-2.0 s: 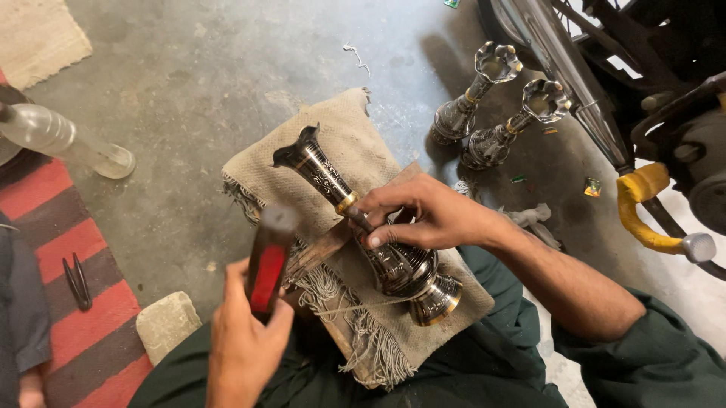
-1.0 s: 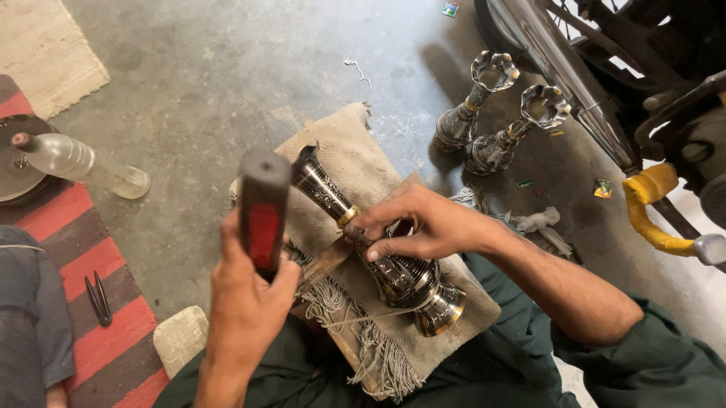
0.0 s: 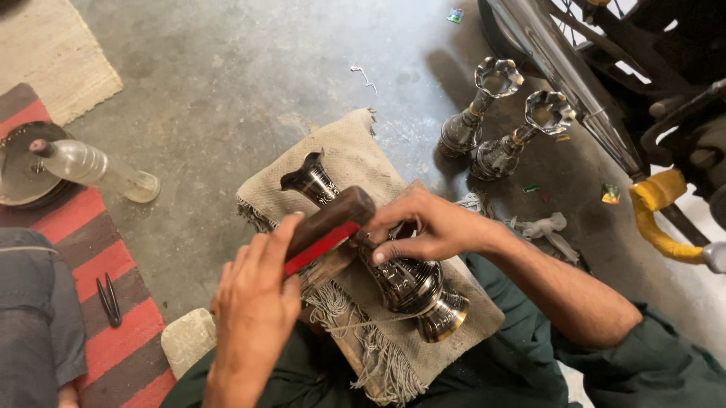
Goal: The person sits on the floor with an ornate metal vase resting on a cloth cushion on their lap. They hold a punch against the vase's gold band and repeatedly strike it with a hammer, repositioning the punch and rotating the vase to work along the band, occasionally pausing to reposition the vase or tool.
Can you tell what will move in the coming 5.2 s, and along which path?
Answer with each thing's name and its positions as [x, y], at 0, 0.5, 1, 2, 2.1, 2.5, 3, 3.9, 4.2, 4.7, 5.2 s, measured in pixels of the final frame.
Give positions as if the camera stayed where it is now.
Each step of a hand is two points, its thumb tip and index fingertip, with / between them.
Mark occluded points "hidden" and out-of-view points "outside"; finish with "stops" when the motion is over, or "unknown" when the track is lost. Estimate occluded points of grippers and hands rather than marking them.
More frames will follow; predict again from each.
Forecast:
wooden mallet with red stripe: [318, 236] [291, 323] [241, 262] [306, 256] [283, 266] [284, 277] [276, 311] [333, 380] [333, 380] [328, 361] [324, 348]
small dark metal punch: [363, 241] [359, 249] [359, 252] [360, 247] [365, 240] [363, 246] [376, 221] [442, 191] [489, 200] [402, 224] [389, 232]
engraved black metal vase with gold band: [380, 252] [380, 252] [380, 252] [380, 252] [380, 252] [380, 252] [380, 252] [371, 239] [373, 245] [378, 253] [378, 253]
left hand: [289, 279]/[291, 213] [348, 334]/[312, 304] [300, 294]/[263, 254] [287, 295]/[277, 237] [287, 297]/[263, 244] [300, 309]/[267, 254] [279, 342]/[255, 294] [479, 296]/[473, 277] [484, 308]/[480, 300] [361, 354]/[354, 342] [337, 376]/[319, 345]
right hand: [377, 260]/[361, 239] [379, 274]/[356, 244] [378, 276]/[357, 249] [377, 271]/[361, 248] [378, 266]/[359, 240] [377, 270]/[357, 241] [388, 226]/[381, 221] [442, 208]/[436, 191] [484, 216]/[478, 191] [402, 246]/[406, 240] [388, 252]/[383, 226]

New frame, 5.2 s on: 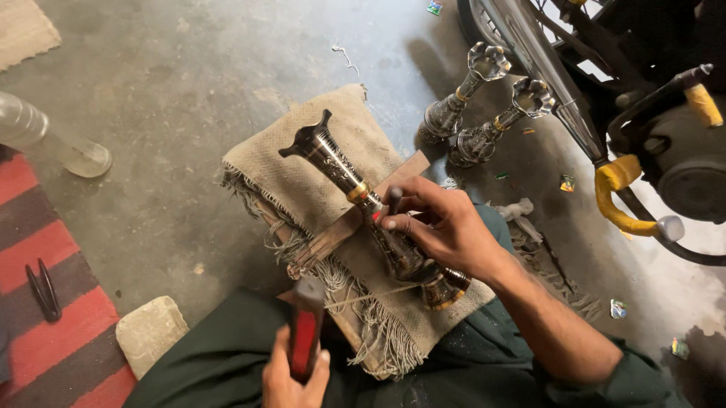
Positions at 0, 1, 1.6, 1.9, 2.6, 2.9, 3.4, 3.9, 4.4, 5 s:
wooden mallet with red stripe: [305, 332] [316, 214] [313, 199] [308, 205] [291, 198] [306, 187] [318, 194] [317, 193] [318, 195] [312, 195]
small dark metal punch: [392, 203] [385, 213] [380, 205] [381, 210] [387, 196] [382, 197] [382, 205] [380, 205] [376, 205] [373, 205]
left hand: [321, 359]/[301, 329] [279, 235]/[297, 174] [298, 242]/[283, 163] [272, 230]/[292, 171] [280, 248]/[263, 184] [280, 236]/[274, 166] [283, 218]/[303, 160] [280, 218]/[302, 152] [284, 225]/[297, 157] [302, 233]/[291, 166]

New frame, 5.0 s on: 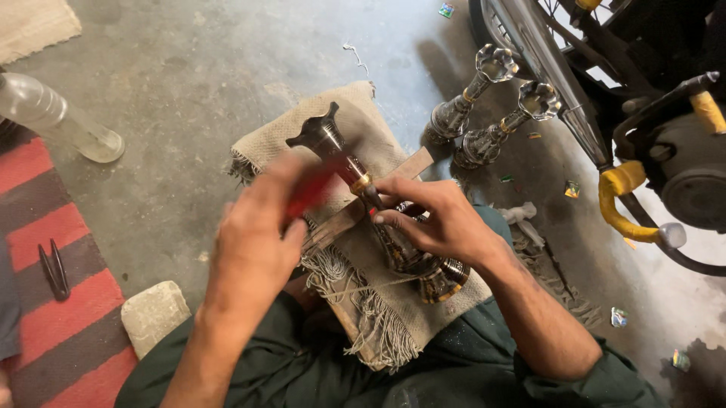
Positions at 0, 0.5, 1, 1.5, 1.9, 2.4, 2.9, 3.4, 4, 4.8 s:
wooden mallet with red stripe: [314, 185] [322, 190] [319, 185] [318, 184] [303, 194] [324, 195] [312, 195] [284, 202] [298, 284] [307, 232]
small dark metal punch: [373, 198] [372, 203] [372, 203] [370, 202] [368, 201] [372, 205] [373, 200] [396, 181] [385, 210] [372, 212]
left hand: [303, 222]/[294, 155] [291, 221]/[304, 159] [286, 219]/[300, 158] [293, 221]/[298, 160] [295, 217]/[297, 162] [289, 225]/[299, 168] [290, 225]/[294, 167] [270, 247]/[264, 193] [336, 311]/[315, 277] [300, 264]/[280, 195]
right hand: [383, 218]/[374, 194] [382, 218]/[368, 190] [381, 221]/[368, 189] [381, 220]/[370, 190] [380, 222]/[372, 198] [380, 222]/[372, 196] [382, 221]/[371, 191] [400, 195]/[388, 170] [389, 229]/[378, 207] [385, 233]/[370, 204]

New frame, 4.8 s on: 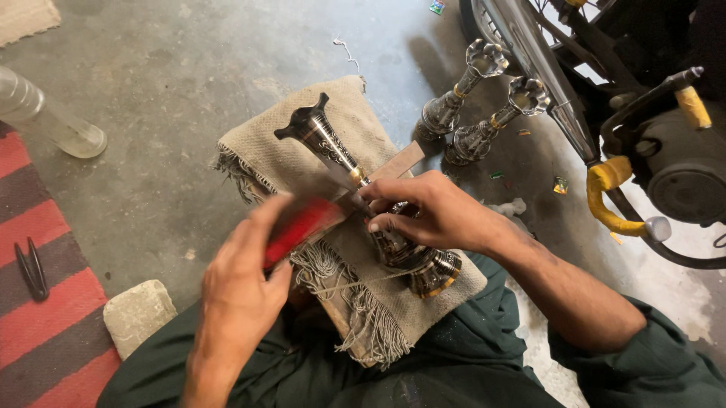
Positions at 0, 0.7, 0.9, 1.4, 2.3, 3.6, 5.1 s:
wooden mallet with red stripe: [295, 227] [292, 209] [289, 210] [297, 219] [275, 221] [262, 253] [262, 236]
left hand: [288, 260]/[267, 189] [289, 250]/[275, 184] [287, 250]/[271, 185] [281, 249]/[270, 185] [285, 258]/[256, 195] [288, 283]/[259, 251] [261, 277]/[244, 230]
right hand: [375, 228]/[360, 198] [377, 229]/[359, 204] [377, 227]/[361, 206] [378, 227]/[358, 203] [377, 228]/[360, 200] [372, 232]/[351, 206] [378, 210]/[357, 195]

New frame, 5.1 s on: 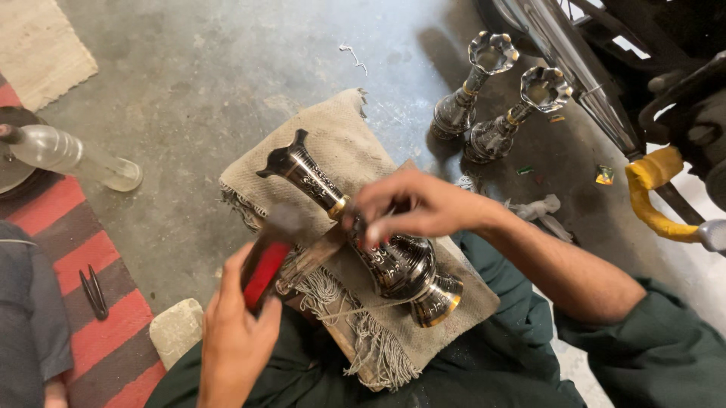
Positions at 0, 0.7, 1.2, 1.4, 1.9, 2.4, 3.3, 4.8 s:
wooden mallet with red stripe: [268, 263] [335, 374] [335, 374] [335, 374] [332, 342] [294, 271] [280, 266] [287, 252]
small dark metal punch: [352, 223] [431, 186] [473, 192] [404, 222] [350, 243] [346, 246] [354, 234] [348, 236]
left hand: [271, 301]/[251, 258] [473, 315]/[478, 293] [484, 301]/[480, 293] [438, 339]/[438, 328] [348, 366]/[327, 336] [293, 298]/[264, 252] [291, 300]/[259, 248] [288, 276]/[264, 216]
right hand: [372, 236]/[352, 220] [430, 200]/[420, 166] [466, 209]/[462, 185] [408, 246]/[393, 211] [366, 264]/[348, 237] [364, 266]/[341, 237] [370, 258]/[352, 231] [365, 262]/[356, 239]

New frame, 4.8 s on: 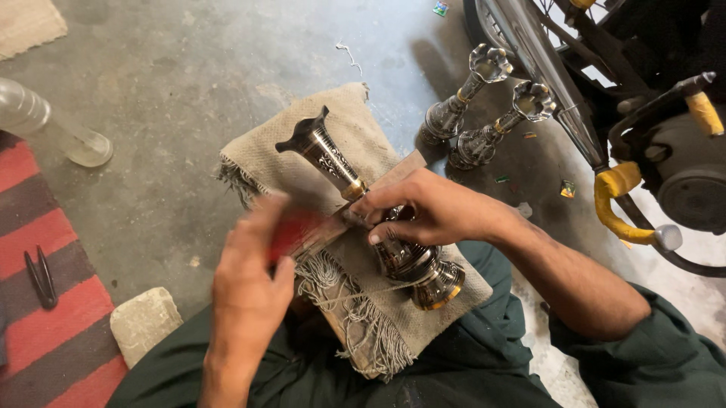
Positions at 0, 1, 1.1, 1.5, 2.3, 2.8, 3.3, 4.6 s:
wooden mallet with red stripe: [290, 232] [233, 224] [308, 232] [300, 227] [271, 317] [289, 269] [292, 229] [283, 214]
small dark metal punch: [356, 219] [358, 219] [362, 221] [361, 219] [376, 199] [374, 206] [372, 203] [369, 200]
left hand: [286, 258]/[271, 193] [289, 256]/[259, 222] [288, 264]/[269, 210] [280, 258]/[268, 194] [327, 316]/[305, 289] [301, 294]/[270, 249] [275, 271]/[259, 201] [271, 239]/[251, 175]
right hand: [372, 244]/[363, 222] [373, 243]/[355, 214] [374, 243]/[361, 218] [374, 242]/[351, 213] [381, 221]/[372, 197] [376, 226]/[368, 199] [374, 220]/[368, 196] [376, 215]/[363, 183]

